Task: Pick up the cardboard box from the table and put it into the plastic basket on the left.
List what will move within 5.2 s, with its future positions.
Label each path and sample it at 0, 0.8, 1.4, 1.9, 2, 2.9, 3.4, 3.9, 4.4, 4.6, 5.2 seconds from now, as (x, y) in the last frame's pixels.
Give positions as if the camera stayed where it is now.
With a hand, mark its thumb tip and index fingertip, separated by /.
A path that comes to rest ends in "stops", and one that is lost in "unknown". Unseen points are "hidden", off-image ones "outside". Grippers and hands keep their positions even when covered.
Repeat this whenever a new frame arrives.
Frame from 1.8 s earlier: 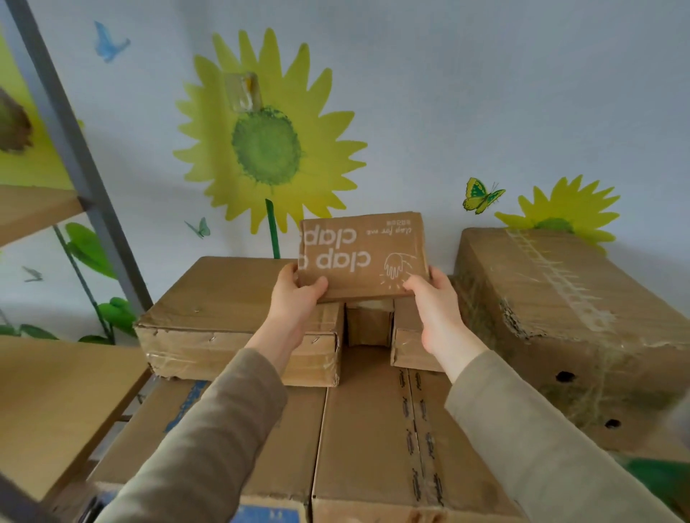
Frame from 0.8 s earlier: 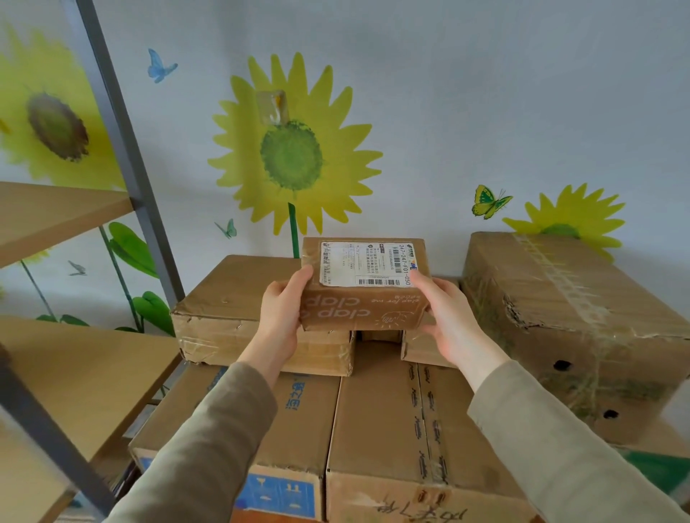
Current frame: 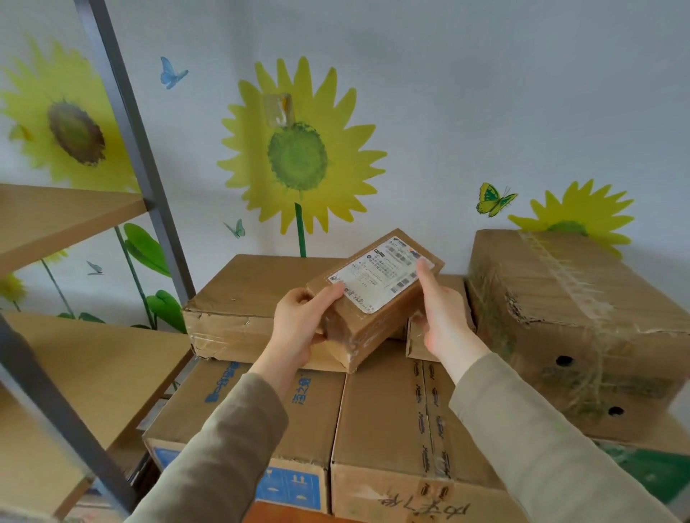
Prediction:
small clap-print cardboard box: (373, 293) (381, 337) (504, 502) outside outside outside outside outside outside outside outside
left hand: (343, 284)/(330, 295) (368, 369)/(350, 349) outside/(451, 510) outside unknown
right hand: (414, 262)/(404, 280) (390, 339)/(387, 323) outside unknown

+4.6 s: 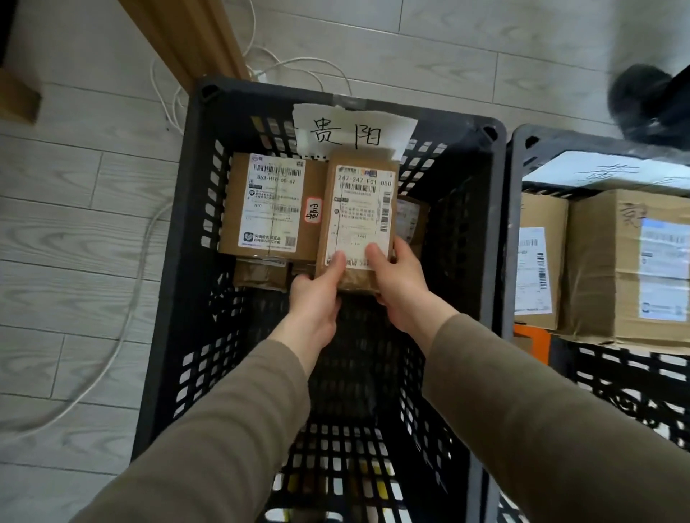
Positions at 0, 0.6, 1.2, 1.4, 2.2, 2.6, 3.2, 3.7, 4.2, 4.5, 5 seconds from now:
left hand: (348, 258)/(338, 263) (346, 248)/(332, 256) (336, 242)/(323, 248) (327, 242)/(312, 240) unknown
right hand: (369, 244)/(373, 230) (366, 240)/(370, 225) (381, 241)/(386, 235) (408, 241)/(412, 241) unknown

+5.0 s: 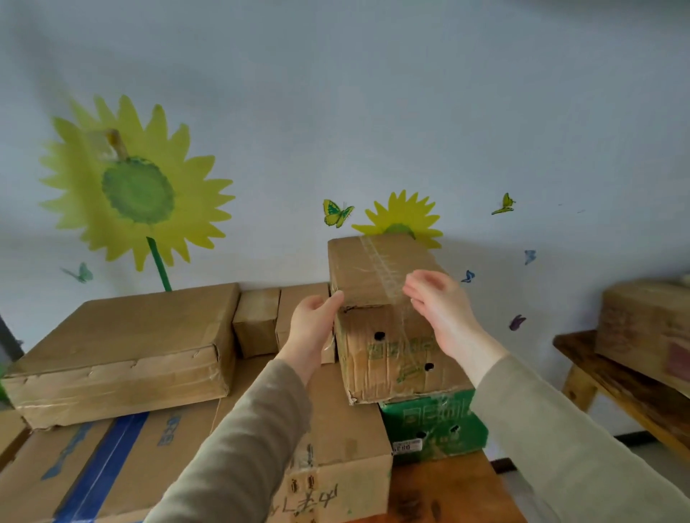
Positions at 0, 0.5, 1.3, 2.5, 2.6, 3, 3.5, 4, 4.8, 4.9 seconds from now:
large cardboard box with green print and holes: (395, 316) (396, 309) (402, 301) (353, 327) (352, 320) (333, 306) (331, 350) (327, 405) (322, 414) (321, 423)
left hand: (343, 288)/(324, 293) (360, 292)/(352, 298) (376, 320)/(346, 319) (220, 340)/(264, 375) (210, 333)/(260, 364) (206, 352)/(250, 359) (214, 405)/(243, 393) (213, 422)/(244, 451) (176, 423)/(243, 418) (168, 422)/(240, 416)
right hand: (406, 277)/(409, 272) (433, 272)/(440, 280) (458, 314)/(452, 297) (447, 311)/(425, 324) (441, 315)/(424, 328) (421, 347)/(400, 338) (408, 354)/(405, 376) (408, 365)/(382, 370) (406, 365)/(385, 373) (400, 368)/(380, 379)

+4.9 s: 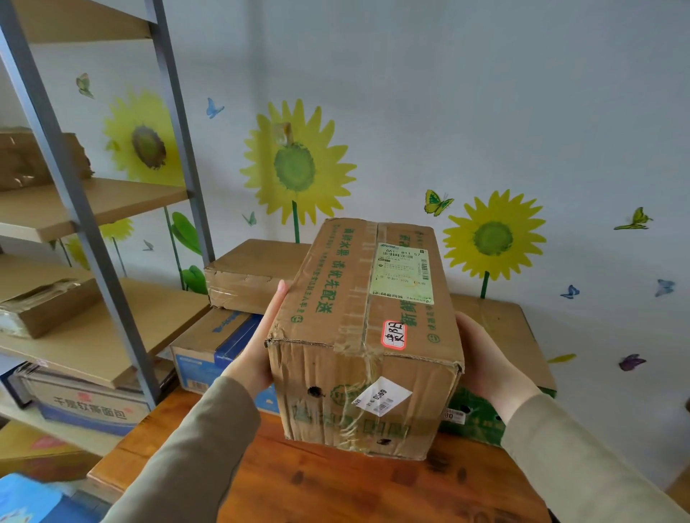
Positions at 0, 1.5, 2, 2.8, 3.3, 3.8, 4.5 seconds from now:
large cardboard box with green print and holes: (369, 332) hidden hidden outside outside outside outside

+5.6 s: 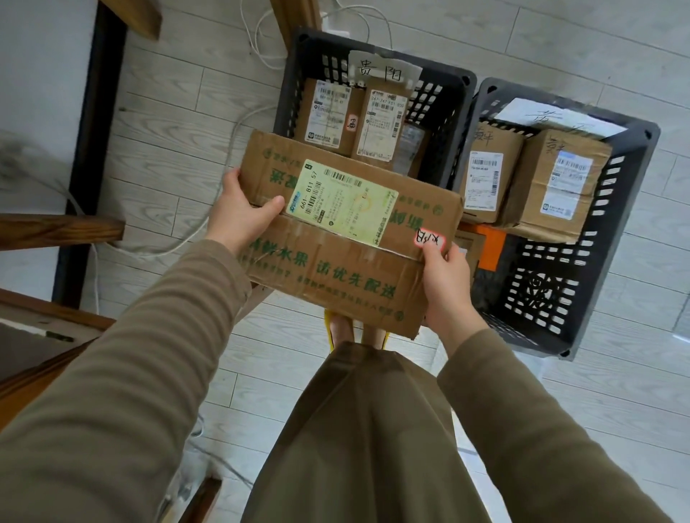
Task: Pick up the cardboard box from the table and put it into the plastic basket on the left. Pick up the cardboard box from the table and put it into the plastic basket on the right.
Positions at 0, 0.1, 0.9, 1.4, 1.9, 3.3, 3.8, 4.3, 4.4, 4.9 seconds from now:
large cardboard box with green print and holes: (345, 232) (341, 223) (340, 235) (343, 233) (345, 234) (343, 232) (333, 255) stops
left hand: (281, 195)/(240, 167) (276, 189)/(236, 171) (287, 215)/(266, 213) (291, 214)/(266, 207) (294, 226)/(272, 217) (313, 225)/(298, 221) (297, 175)/(274, 169) (181, 238)/(149, 211) (16, 328)/(25, 260) unknown
right hand: (432, 239)/(426, 231) (429, 228)/(424, 219) (405, 241)/(409, 246) (402, 245)/(404, 246) (395, 247)/(397, 249) (394, 238)/(394, 241) (401, 179)/(413, 188) (422, 134)/(435, 126) (401, 120)/(412, 112) unknown

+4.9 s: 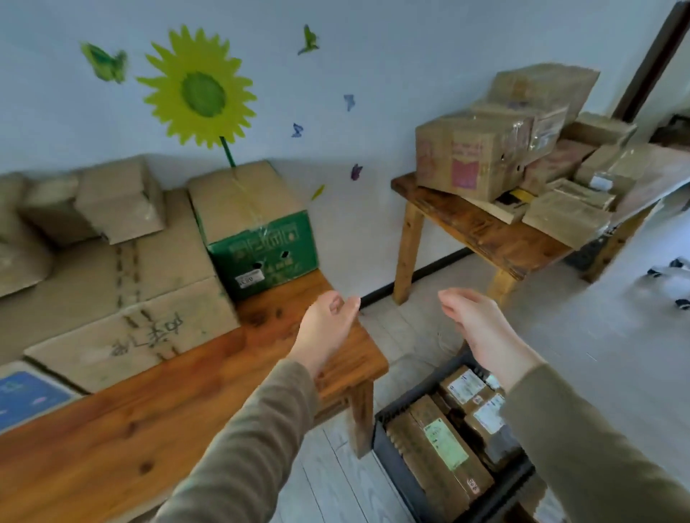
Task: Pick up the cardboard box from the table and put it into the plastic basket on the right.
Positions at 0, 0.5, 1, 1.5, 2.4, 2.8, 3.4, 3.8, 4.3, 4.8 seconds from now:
small plain cardboard box: (121, 198) (121, 198) (121, 198) (121, 198) (116, 196) (119, 190) (73, 171) (48, 183) (59, 183) (42, 192)
left hand: (356, 292)/(337, 287) (101, 295)/(102, 288) outside (37, 218)/(25, 223) (77, 200)/(90, 210) (61, 195)/(79, 199) (26, 191)/(42, 201) (2, 201)/outside outside outside
right hand: (437, 290)/(439, 288) (247, 260)/(263, 252) (145, 251)/(163, 246) (140, 184)/(156, 186) (118, 183)/(129, 183) (123, 180)/(130, 180) (129, 181)/(111, 178) (87, 173)/(89, 186) (58, 177)/(63, 182) (84, 195)/(96, 177)

